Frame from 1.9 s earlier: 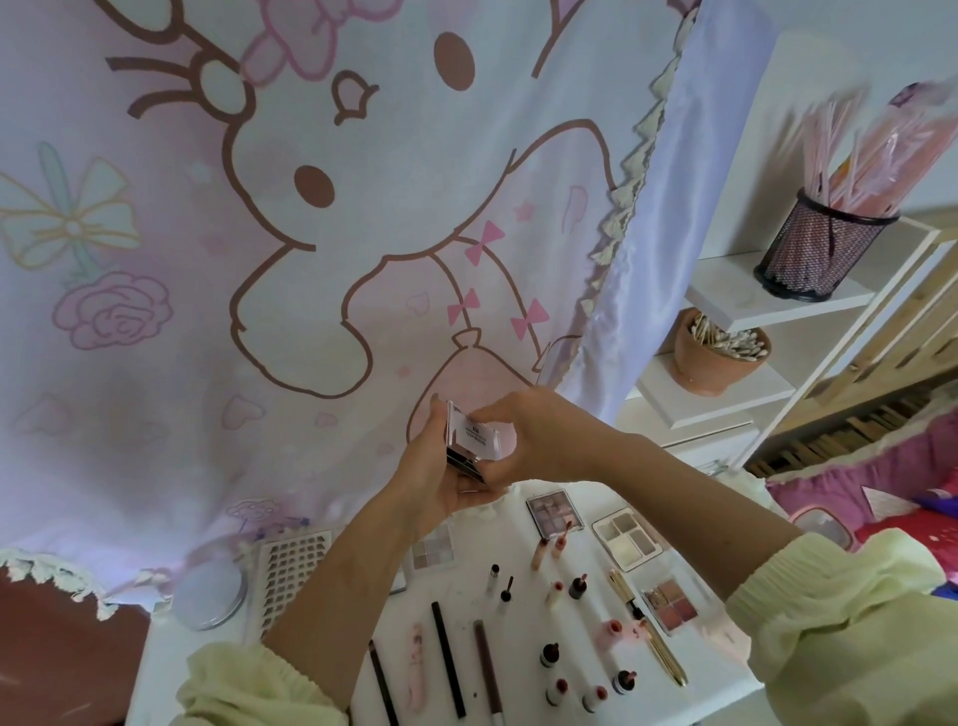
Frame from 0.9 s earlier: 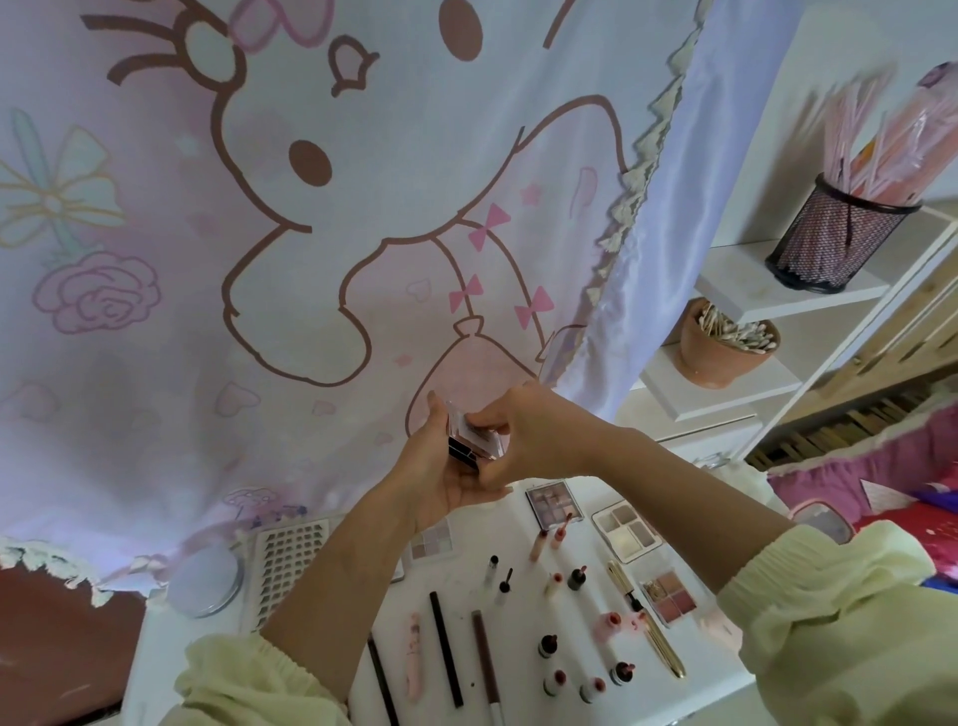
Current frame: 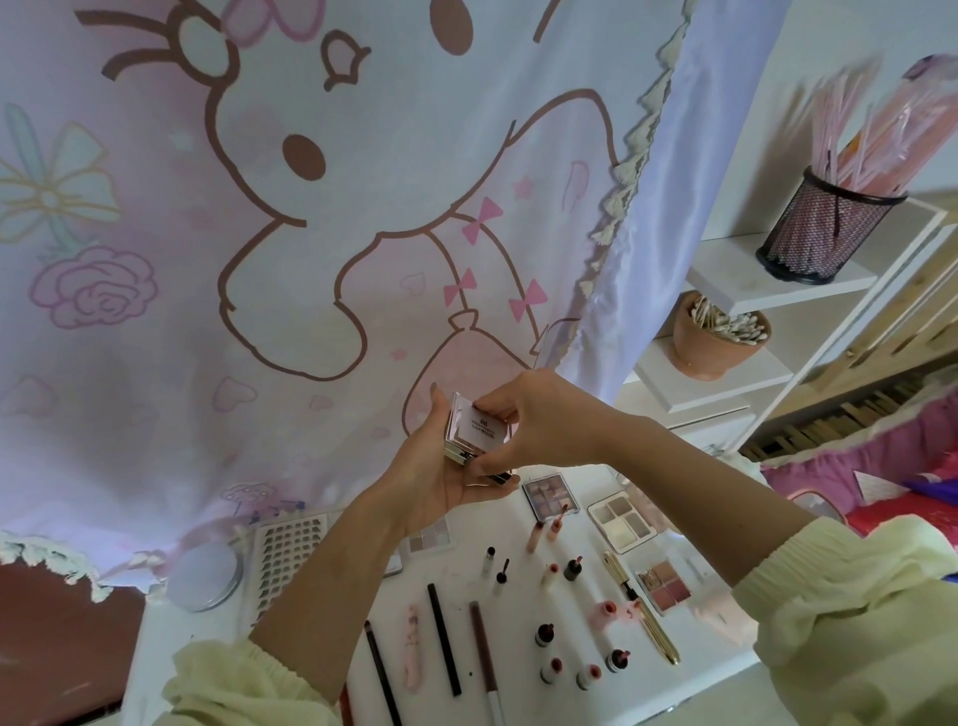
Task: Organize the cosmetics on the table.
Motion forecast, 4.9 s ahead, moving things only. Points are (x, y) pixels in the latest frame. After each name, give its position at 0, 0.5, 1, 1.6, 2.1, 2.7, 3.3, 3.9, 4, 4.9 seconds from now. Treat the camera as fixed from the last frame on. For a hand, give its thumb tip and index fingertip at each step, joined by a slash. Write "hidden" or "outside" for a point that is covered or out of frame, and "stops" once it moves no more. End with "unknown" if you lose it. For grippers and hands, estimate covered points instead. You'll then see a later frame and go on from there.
small pink contour compact: (474, 433) (474, 436) (475, 444) (473, 428) (493, 403) (460, 411) (467, 416) (473, 422) (471, 423) (483, 427)
left hand: (439, 389)/(500, 423) (440, 393)/(498, 426) (443, 400)/(503, 436) (449, 379)/(497, 418) (469, 411)/(476, 424) (422, 373)/(460, 388) (443, 374)/(483, 410) (448, 377)/(488, 410) (448, 380)/(486, 414) (460, 384)/(486, 417)
right hand: (466, 463)/(482, 443) (469, 466)/(481, 443) (471, 460)/(485, 448) (471, 443)/(479, 437) (508, 389)/(515, 376) (492, 402)/(504, 423) (474, 435)/(481, 430) (476, 450)/(478, 445) (473, 451)/(469, 442) (481, 446)/(477, 436)

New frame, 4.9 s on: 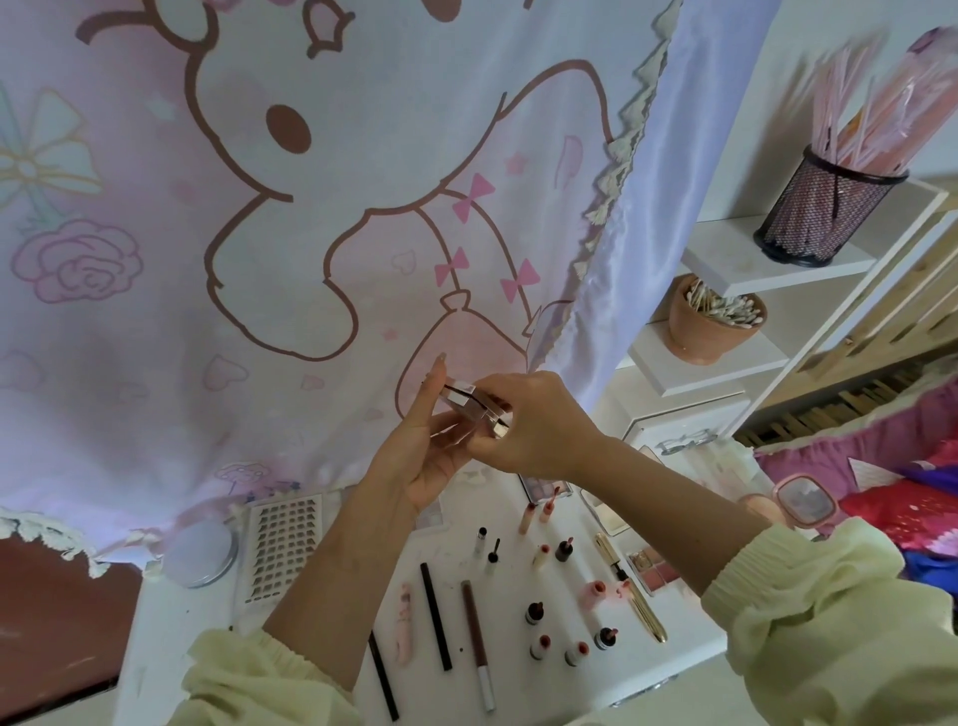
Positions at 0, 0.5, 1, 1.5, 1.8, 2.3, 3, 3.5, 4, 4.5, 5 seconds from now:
small pink contour compact: (473, 407) (460, 414) (480, 400) (489, 465) (491, 485) stops
white nine-pan palette: (428, 515) (428, 515) (428, 515) (428, 515) (428, 515) (428, 515) (422, 504) (420, 507) (423, 506) (418, 465) (423, 471)
left hand: (448, 363)/(477, 397) (438, 367)/(482, 401) (461, 371)/(498, 404) (449, 442)/(463, 460) (471, 456)/(474, 477) (471, 464)/(472, 482) (424, 521)/(399, 471) (425, 524)/(407, 475) (419, 529)/(408, 477) (379, 490)/(396, 455) (413, 488)/(413, 453)
right hand: (468, 425)/(466, 416) (478, 425)/(468, 399) (519, 371)/(526, 387) (527, 431)/(541, 442) (524, 450)/(544, 451) (532, 467)/(545, 462) (436, 515)/(432, 475) (431, 528)/(429, 468) (429, 525)/(431, 485) (433, 442)/(436, 451) (457, 460)/(450, 465)

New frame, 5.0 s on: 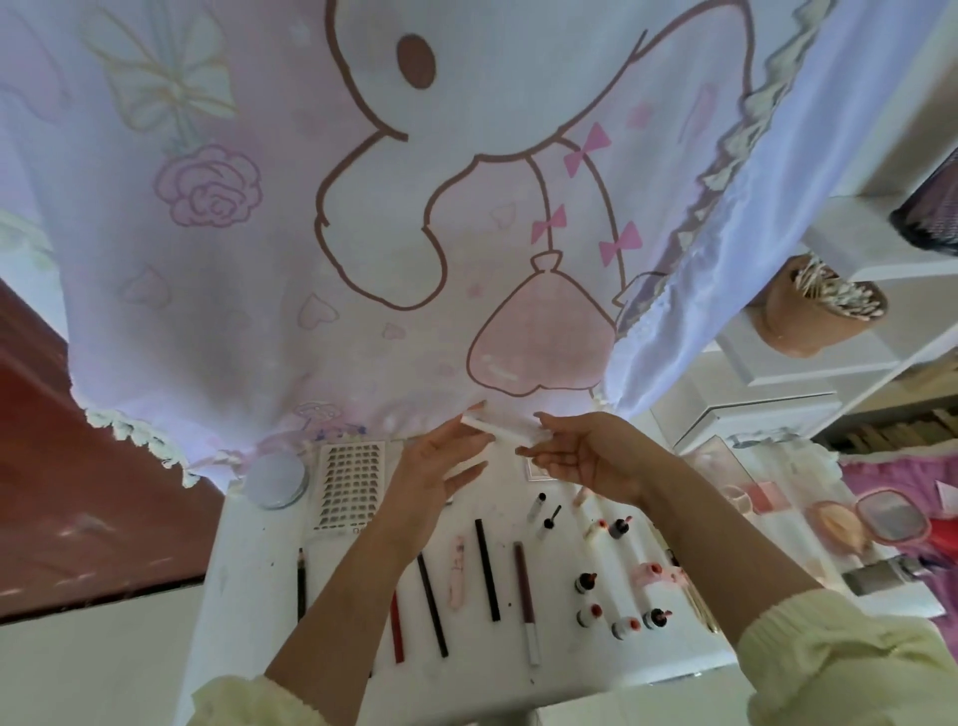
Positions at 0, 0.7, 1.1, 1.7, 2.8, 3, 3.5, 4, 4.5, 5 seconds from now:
white nine-pan palette: (501, 428) (485, 427) (464, 419) (474, 422) (462, 428) (465, 425) (474, 430) (473, 435) stops
left hand: (493, 442)/(493, 409) (454, 407)/(483, 392) (464, 411)/(470, 386) (465, 400)/(480, 388) (447, 401)/(453, 385) (456, 401)/(461, 388) (446, 392)/(493, 411) (469, 398)/(484, 397) (471, 403)/(483, 405) (465, 403)/(482, 408)
right hand: (535, 421)/(527, 426) (512, 424)/(496, 451) (507, 424)/(507, 425) (491, 431)/(477, 420) (490, 449)/(470, 428) (475, 441)/(468, 430) (488, 441)/(469, 423) (485, 438)/(472, 432) (480, 452)/(464, 437) (491, 426)/(481, 410)

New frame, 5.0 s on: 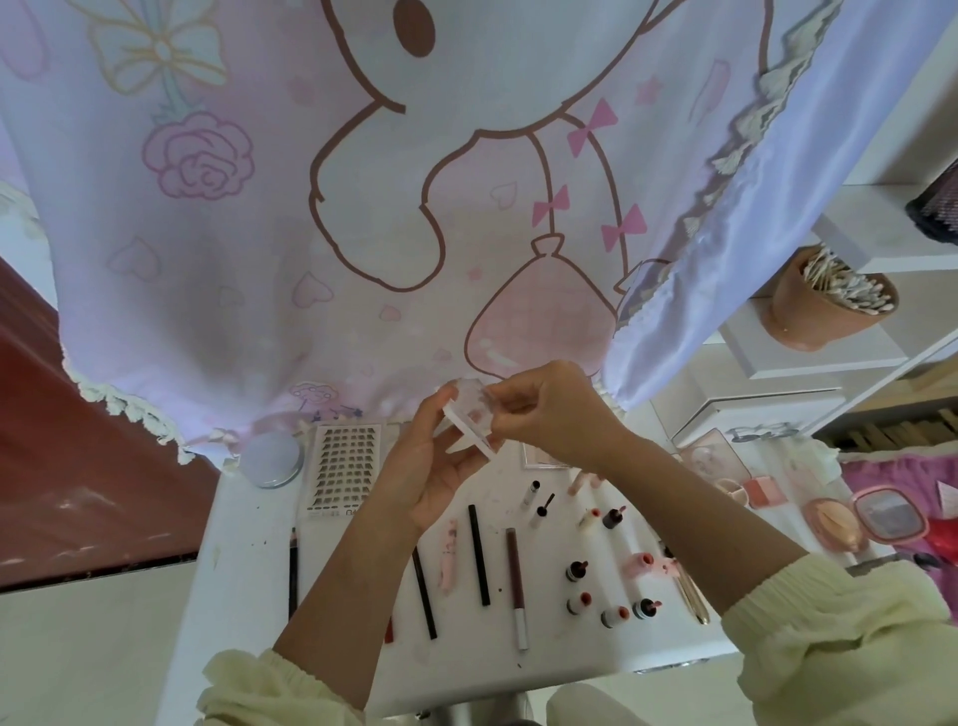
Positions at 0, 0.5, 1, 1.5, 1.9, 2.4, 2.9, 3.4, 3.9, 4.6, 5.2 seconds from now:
white nine-pan palette: (470, 424) (455, 427) (474, 443) (489, 463) (488, 456) stops
lavender rectangular powder compact: hidden hidden (427, 403) (427, 403) (427, 403) (407, 433) (391, 426) (360, 404) (369, 430) (353, 433) (358, 440)
left hand: (459, 386)/(478, 393) (455, 386)/(496, 399) (454, 413)/(467, 431) (480, 430)/(474, 441) (460, 422)/(469, 426) (389, 465)/(398, 465) (402, 457)/(408, 472) (378, 403)/(386, 423) (371, 397)/(394, 408) (377, 385)/(384, 386) (379, 388)/(400, 389)
right hand: (485, 410)/(476, 394) (502, 355)/(496, 338) (528, 400)/(531, 405) (530, 426)/(535, 425) (520, 408)/(531, 395) (453, 461)/(451, 466) (445, 459)/(442, 472) (432, 430)/(427, 436) (447, 438)/(426, 449) (414, 418)/(418, 421) (407, 406)/(416, 408)

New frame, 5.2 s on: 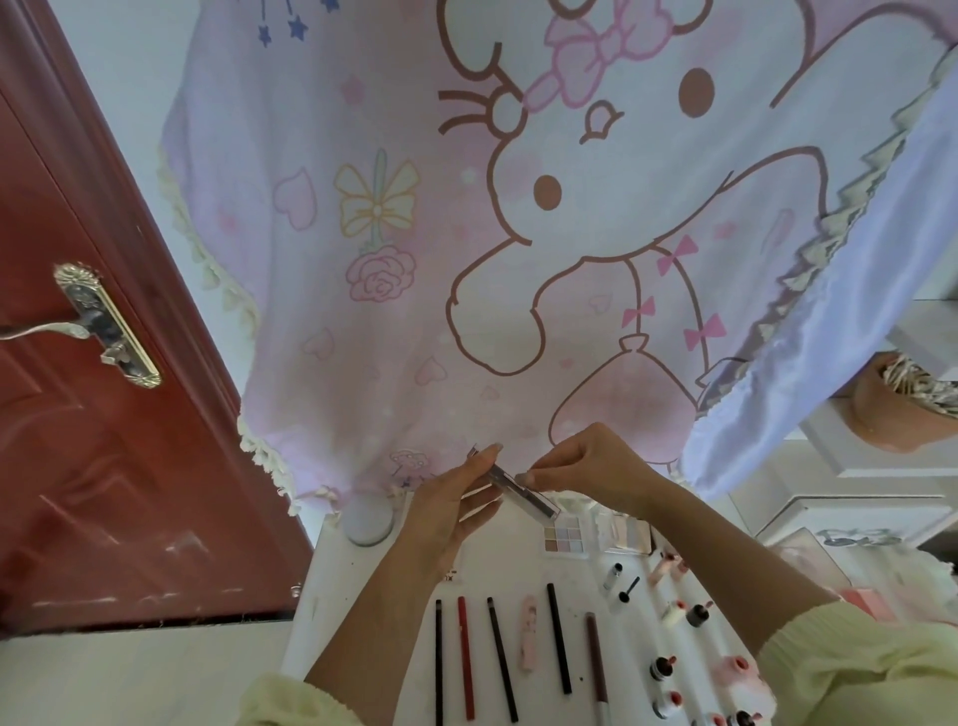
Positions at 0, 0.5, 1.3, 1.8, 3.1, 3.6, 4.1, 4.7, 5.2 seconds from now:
lavender rectangular powder compact: (518, 489) (514, 501) (504, 494) (490, 476) (521, 473) (521, 468) (513, 486) (509, 496) (505, 487)
left hand: (496, 455)/(508, 458) (500, 458)/(506, 465) (495, 469)/(506, 467) (478, 465)/(486, 442) (488, 433)/(506, 460) (484, 438)/(496, 460) (493, 443)/(505, 443) (502, 456)/(509, 449) (500, 456)/(505, 448)
right hand: (517, 473)/(521, 476) (506, 485)/(502, 492) (508, 506)/(508, 513) (503, 501)/(491, 486) (517, 463)/(502, 484) (529, 454)/(508, 469) (512, 476)/(506, 481) (509, 499)/(510, 509) (509, 503)/(508, 512)

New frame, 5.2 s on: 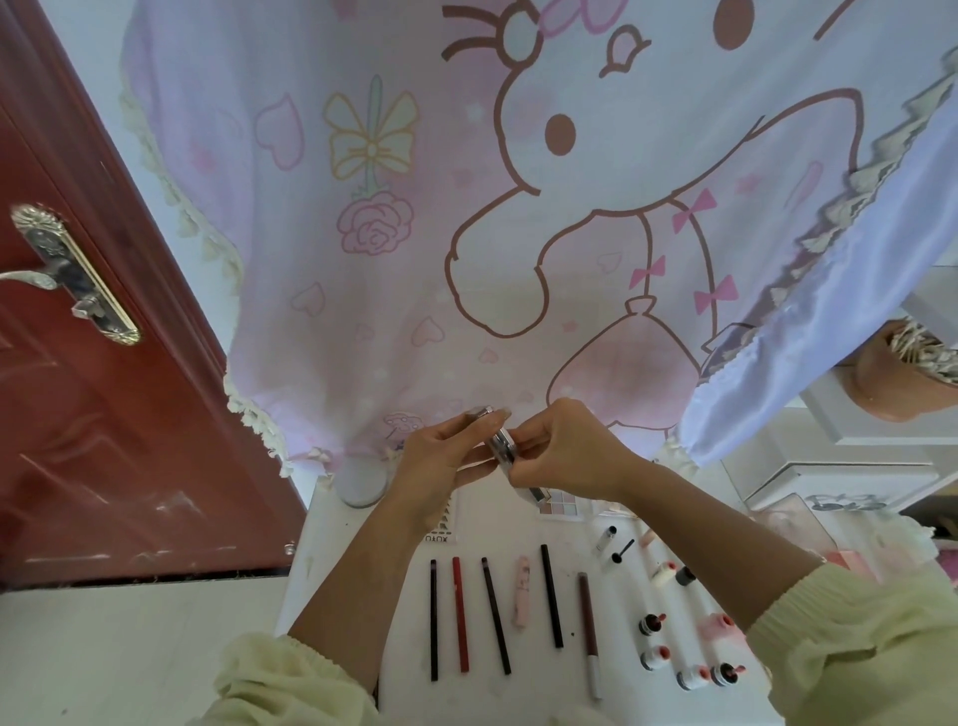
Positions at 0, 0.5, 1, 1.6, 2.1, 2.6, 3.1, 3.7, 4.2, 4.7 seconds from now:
lavender rectangular powder compact: (507, 452) (503, 443) (499, 442) (502, 479) (499, 492) stops
brown makeup pencil with white cap: (590, 635) (590, 635) (590, 635) (590, 635) (590, 635) (590, 635) (590, 635) (590, 624) (591, 591) (552, 545)
left hand: (504, 421)/(507, 413) (486, 409)/(498, 410) (460, 403)/(485, 417) (488, 456)/(498, 470) (487, 484)/(481, 498) (484, 473)/(490, 473) (569, 633)/(578, 634) (606, 673)/(591, 699) (583, 665)/(578, 663) (522, 511)/(524, 535)
right hand: (511, 469)/(510, 477) (500, 448)/(481, 441) (510, 417)/(507, 426) (541, 460)/(549, 475) (532, 481)/(536, 500) (543, 475)/(544, 466) (598, 581)/(597, 594) (594, 615)/(603, 607) (585, 586)/(591, 586) (587, 544)/(582, 590)

